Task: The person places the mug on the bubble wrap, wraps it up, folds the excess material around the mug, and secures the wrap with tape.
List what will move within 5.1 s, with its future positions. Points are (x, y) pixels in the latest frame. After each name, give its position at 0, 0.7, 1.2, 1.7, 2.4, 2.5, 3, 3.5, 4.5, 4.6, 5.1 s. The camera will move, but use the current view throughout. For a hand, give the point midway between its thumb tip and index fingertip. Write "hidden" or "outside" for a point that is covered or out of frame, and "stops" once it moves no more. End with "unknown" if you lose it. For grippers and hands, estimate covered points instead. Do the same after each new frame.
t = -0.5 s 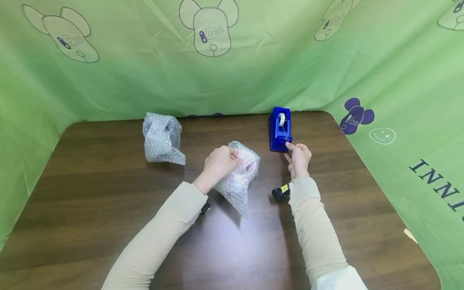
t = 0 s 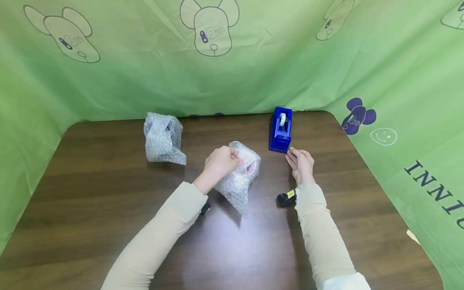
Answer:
strip of clear tape: (289, 151) (270, 145) (242, 156) (240, 157) (240, 156) (240, 155) (242, 155) (247, 141) (242, 149) stops
right hand: (301, 151) (277, 148) (248, 163) (245, 165) (245, 164) (245, 164) (247, 164) (256, 150) (248, 146) stops

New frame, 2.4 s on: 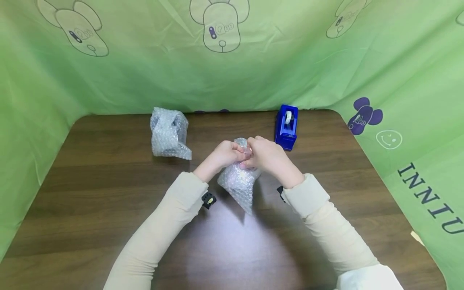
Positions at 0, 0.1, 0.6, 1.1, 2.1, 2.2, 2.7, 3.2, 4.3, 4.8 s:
strip of clear tape: (246, 153) (246, 153) (248, 153) (253, 139) (247, 146) (247, 147) (245, 147) stops
right hand: (250, 162) (250, 161) (252, 161) (261, 148) (254, 144) stops

